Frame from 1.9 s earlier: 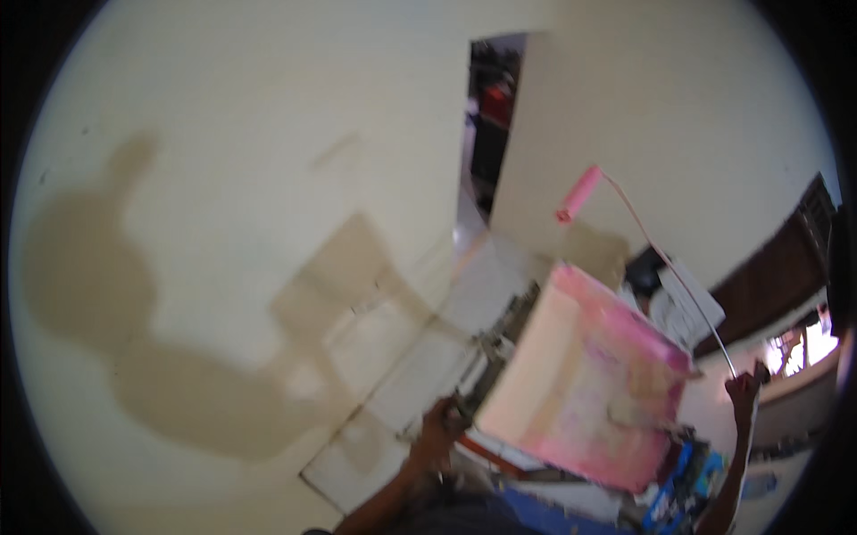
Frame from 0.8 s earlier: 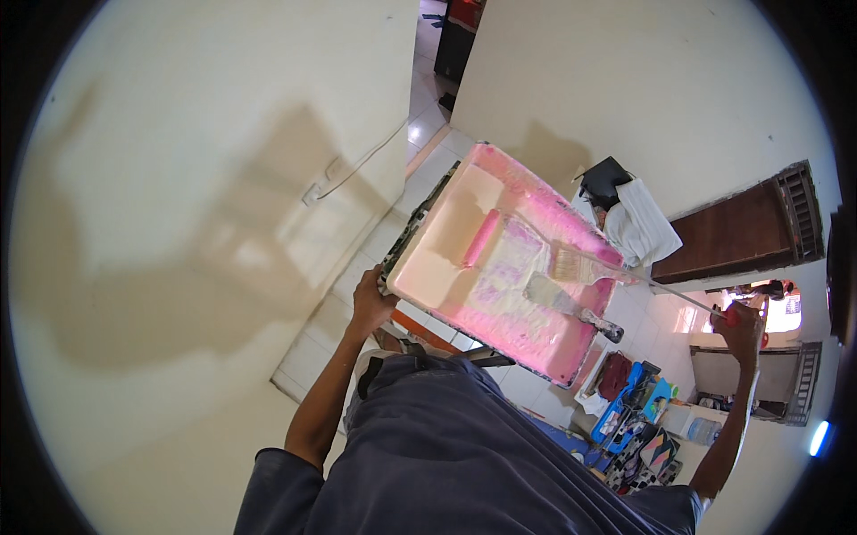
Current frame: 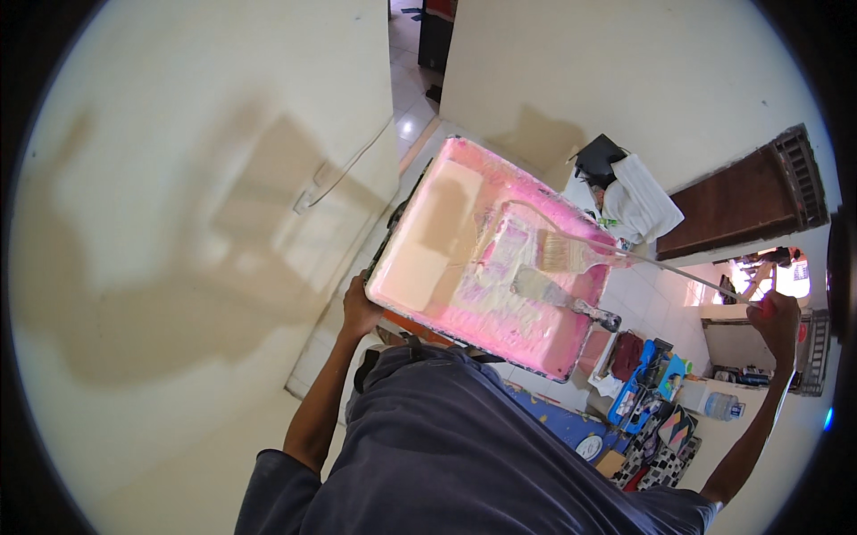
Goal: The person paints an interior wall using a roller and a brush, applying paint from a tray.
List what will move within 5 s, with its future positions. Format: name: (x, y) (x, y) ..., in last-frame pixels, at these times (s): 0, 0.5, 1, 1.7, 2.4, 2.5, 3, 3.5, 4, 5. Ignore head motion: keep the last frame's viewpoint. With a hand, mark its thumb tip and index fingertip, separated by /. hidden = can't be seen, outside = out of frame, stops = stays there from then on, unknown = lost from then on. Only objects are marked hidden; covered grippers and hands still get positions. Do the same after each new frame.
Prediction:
long-handled pink paint roller: (629, 255) (609, 258) (544, 93) hidden hidden hidden outside outside outside hidden
left hand: (387, 292)/(376, 273) (383, 294)/(372, 275) (369, 282)/(354, 256) (382, 284)/(371, 257) (394, 289)/(381, 261) (393, 289)/(380, 262) (393, 283)/(383, 261) (394, 282)/(382, 260) (396, 285)/(382, 260) (399, 287)/(385, 259)
right hand: (757, 315)/(765, 312) (719, 309)/(732, 299) (658, 272)/(669, 263) outside outside outside (338, 3)/outside (325, 26)/(346, 13) (326, 59)/(350, 43) outside

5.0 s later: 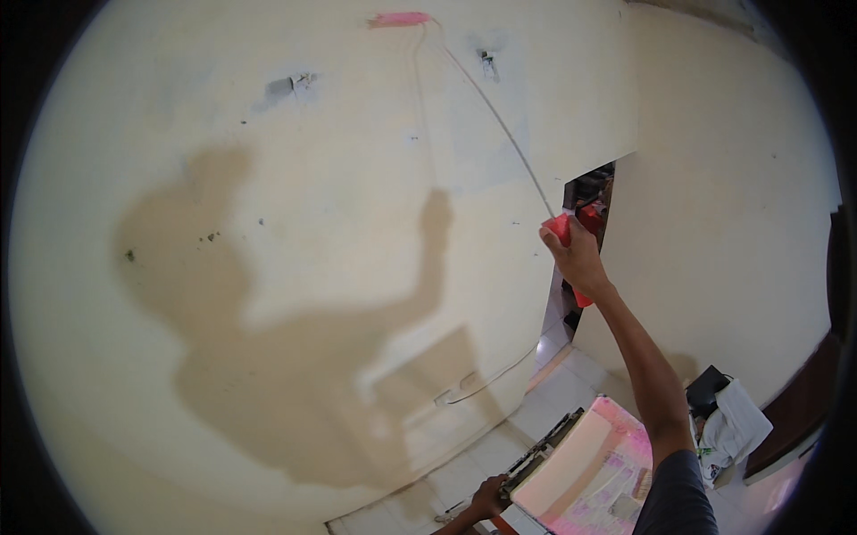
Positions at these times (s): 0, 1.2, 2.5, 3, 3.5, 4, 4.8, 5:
long-handled pink paint roller: (497, 115) (518, 193) (518, 197) (532, 203) (517, 204) (542, 214) (540, 201) (550, 250)
right hand: (545, 229)/(562, 231) (565, 294)/(579, 285) (585, 298)/(602, 283) (578, 306)/(591, 303) (566, 310)/(580, 303) (586, 309)/(598, 306) (582, 296)/(595, 294) (603, 331)/(615, 326)

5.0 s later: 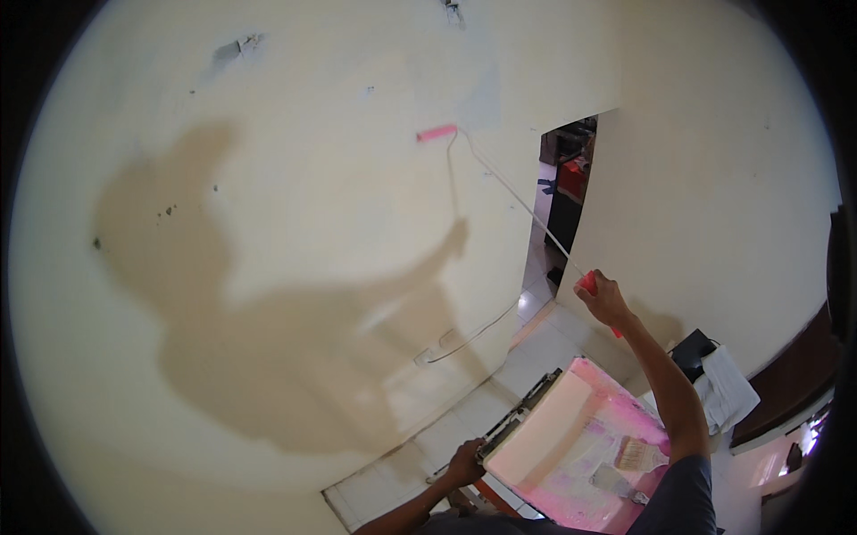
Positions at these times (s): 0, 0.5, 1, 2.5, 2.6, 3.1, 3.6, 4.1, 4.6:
long-handled pink paint roller: (520, 201) (607, 252) (616, 300) (618, 338) (596, 341) (582, 347) (586, 352) (594, 356) (585, 347)
pink paint tray with brush and scraper: (580, 451) (580, 451) (573, 451) (566, 447) (543, 442) (442, 447) (416, 456) (395, 445) (407, 434)
left hand: (489, 462)/(486, 443) (482, 483)/(472, 468) (518, 511)/(521, 504) (490, 513)/(505, 492) (475, 512)/(488, 489) (400, 518)/(407, 510) (387, 520)/(395, 521) (382, 509)/(391, 488) (388, 500)/(393, 480)
right hand: (579, 287)/(592, 282) (662, 359)/(668, 355) (668, 371)/(670, 362) (652, 421)/(650, 413) (639, 426)/(638, 420) (619, 420)/(624, 420) (617, 415)/(623, 416) (628, 416)/(628, 417) (626, 421)/(634, 419)

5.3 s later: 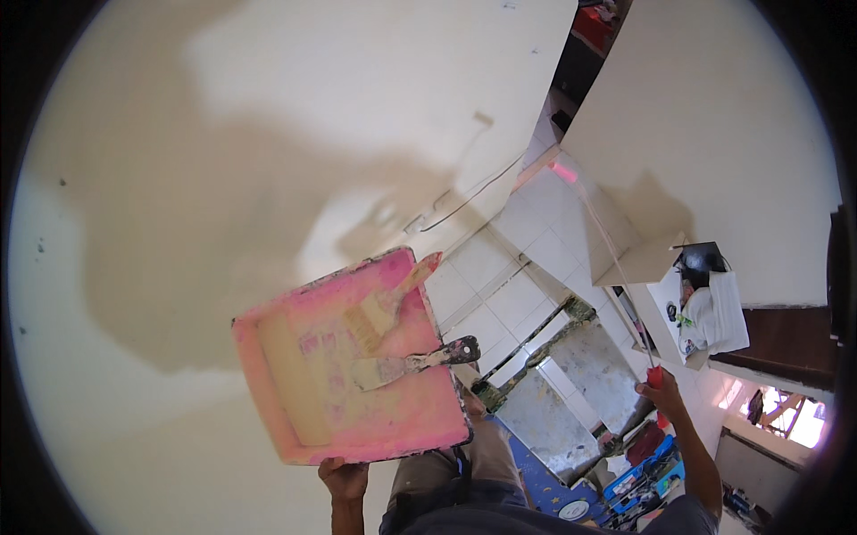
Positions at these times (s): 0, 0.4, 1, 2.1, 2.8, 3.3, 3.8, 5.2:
long-handled pink paint roller: (616, 263) (608, 273) (610, 279) (693, 327) (641, 222) (532, 155) (426, 289) (467, 260)
pink paint tray with brush and scraper: (352, 361) (337, 376) (326, 375) (334, 378) (369, 364) (357, 383) (362, 395) (360, 392)
left hand: (338, 458)/(338, 433) (315, 478)/(316, 448) (310, 490)/(308, 455) (327, 481)/(331, 440) (391, 451)/(390, 439) (382, 462)/(379, 438) (400, 462)/(393, 437) (393, 463)/(388, 435)
right hand: (639, 388)/(650, 384) (632, 380)/(640, 375) (624, 377)/(631, 371) (650, 410)/(656, 411) (661, 320)/(665, 328) (713, 228)/(721, 211) (639, 213)/(634, 171) (712, 153)/(701, 110)

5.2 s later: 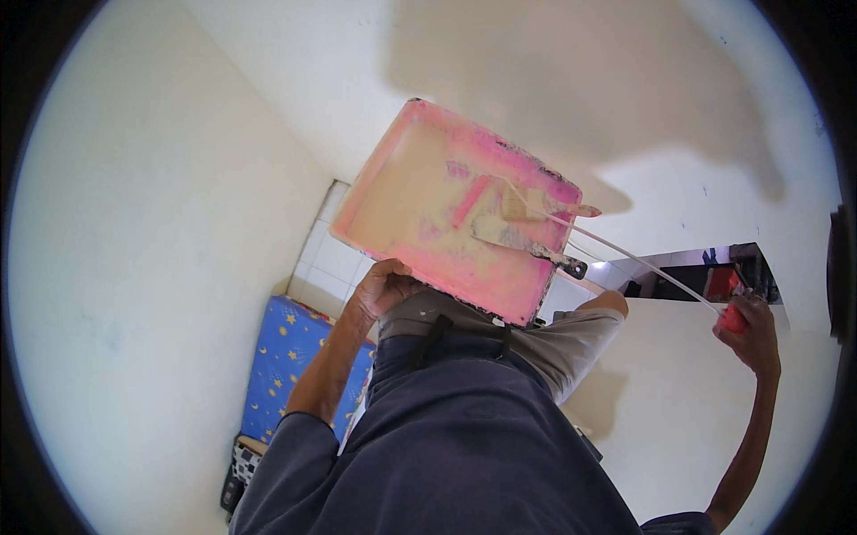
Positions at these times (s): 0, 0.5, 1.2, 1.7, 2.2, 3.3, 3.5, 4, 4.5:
long-handled pink paint roller: (600, 239) (610, 230) (620, 232) (614, 215) (609, 233) (678, 206) (677, 182) (683, 173) (664, 193)
left hand: (405, 267)/(420, 252) (406, 268)/(419, 254) (403, 268)/(418, 253) (404, 268)/(419, 253) (401, 263)/(415, 251) (378, 270)/(391, 245) (380, 268)/(393, 244) (380, 258)/(394, 237) (379, 269)/(394, 245)
right hand: (720, 327)/(732, 311) (739, 319)/(748, 296) (762, 315)/(770, 279) (764, 304)/(774, 271) (731, 329)/(745, 300) (621, 297)/(628, 303) (622, 273)/(630, 281) (630, 273)/(637, 282) (614, 284)/(622, 293)

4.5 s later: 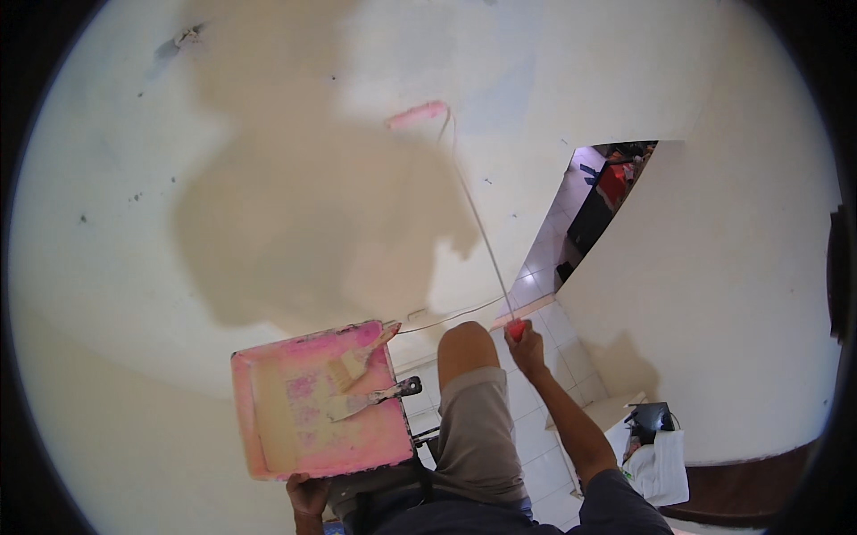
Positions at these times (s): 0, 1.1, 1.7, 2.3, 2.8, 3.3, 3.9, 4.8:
long-handled pink paint roller: (477, 219) (471, 221) (512, 190) (512, 206) (505, 241) (504, 231) (380, 356) (422, 330)
right hand: (505, 330)/(520, 327) (493, 337)/(508, 335) (517, 304)/(530, 304) (523, 311)/(534, 312) (516, 341)/(529, 340) (570, 352)/(578, 348) (516, 343)/(524, 319) (582, 294)/(581, 264)

